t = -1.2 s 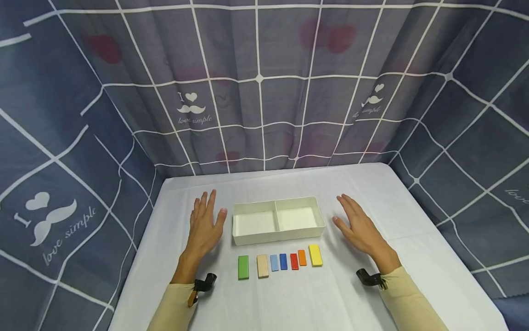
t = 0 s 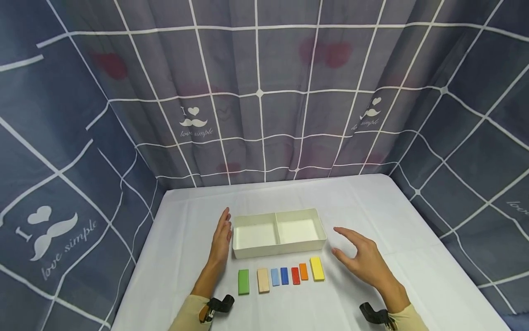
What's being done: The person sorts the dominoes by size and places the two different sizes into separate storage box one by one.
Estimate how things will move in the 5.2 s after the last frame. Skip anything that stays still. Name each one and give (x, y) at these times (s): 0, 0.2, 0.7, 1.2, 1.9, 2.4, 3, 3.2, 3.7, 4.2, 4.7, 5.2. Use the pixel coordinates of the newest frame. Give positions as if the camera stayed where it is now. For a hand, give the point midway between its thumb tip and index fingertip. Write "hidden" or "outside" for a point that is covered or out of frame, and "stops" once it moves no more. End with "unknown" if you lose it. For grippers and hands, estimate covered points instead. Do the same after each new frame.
large yellow domino: (317, 268) (317, 268) (317, 268) (317, 268) (317, 267) (318, 265) (321, 252) (320, 247) (313, 236) (305, 230) (297, 227) (289, 226)
right hand: (334, 241) (331, 248) (323, 261) (319, 267) (316, 268) (319, 266) (323, 254) (321, 249) (315, 239) (307, 233) (298, 229) (289, 227)

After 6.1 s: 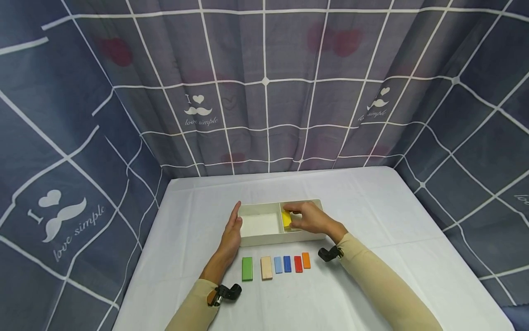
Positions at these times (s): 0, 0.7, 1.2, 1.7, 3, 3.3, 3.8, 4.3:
right hand: (284, 218) (283, 221) (283, 222) (283, 222) (291, 219) (293, 222) (292, 231) (286, 243)

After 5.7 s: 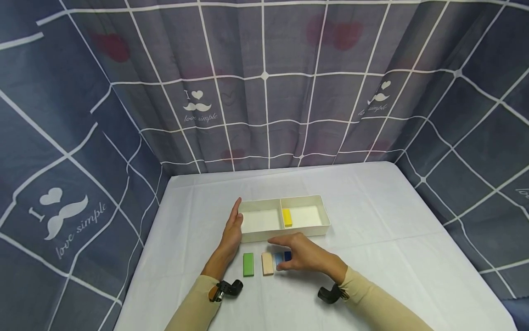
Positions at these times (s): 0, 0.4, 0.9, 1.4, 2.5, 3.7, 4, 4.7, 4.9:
large natural wood domino: (268, 264) (268, 264) (268, 264) (268, 263) (271, 254) (291, 220) (295, 217) stops
right hand: (271, 258) (268, 263) (266, 268) (265, 267) (270, 257) (291, 222) (294, 218) (296, 214) (297, 214)

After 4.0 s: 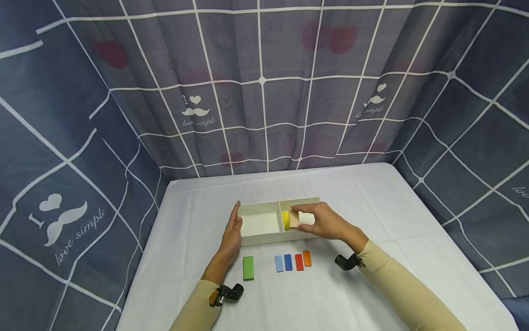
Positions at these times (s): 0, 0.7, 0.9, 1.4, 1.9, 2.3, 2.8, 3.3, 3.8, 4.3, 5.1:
right hand: (293, 220) (295, 216) (296, 216) (295, 218) (294, 219) (293, 220) (293, 221) (292, 219) (292, 214) (290, 217) (282, 228)

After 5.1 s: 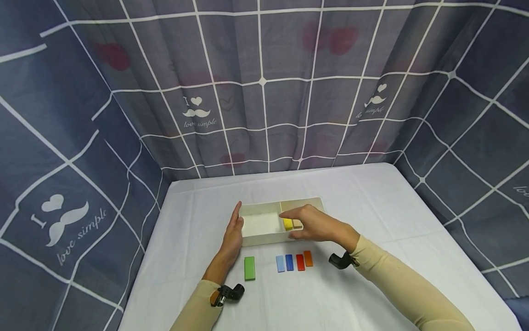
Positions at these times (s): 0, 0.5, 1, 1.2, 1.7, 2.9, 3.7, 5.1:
large green domino: (250, 268) (250, 268) (250, 268) (250, 268) (250, 268) (250, 268) (249, 268) (264, 253)
right hand: (283, 229) (276, 239) (266, 249) (263, 254) (257, 259) (249, 270) (245, 273) (262, 255)

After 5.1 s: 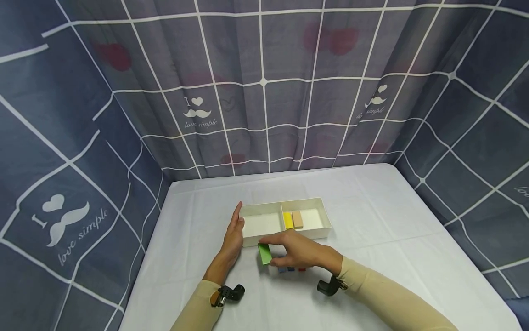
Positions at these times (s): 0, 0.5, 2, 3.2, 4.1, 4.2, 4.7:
large green domino: (264, 254) (279, 237) (307, 216) stops
right hand: (263, 256) (278, 240) (305, 216) (305, 223) (305, 210) (307, 207) (321, 196)

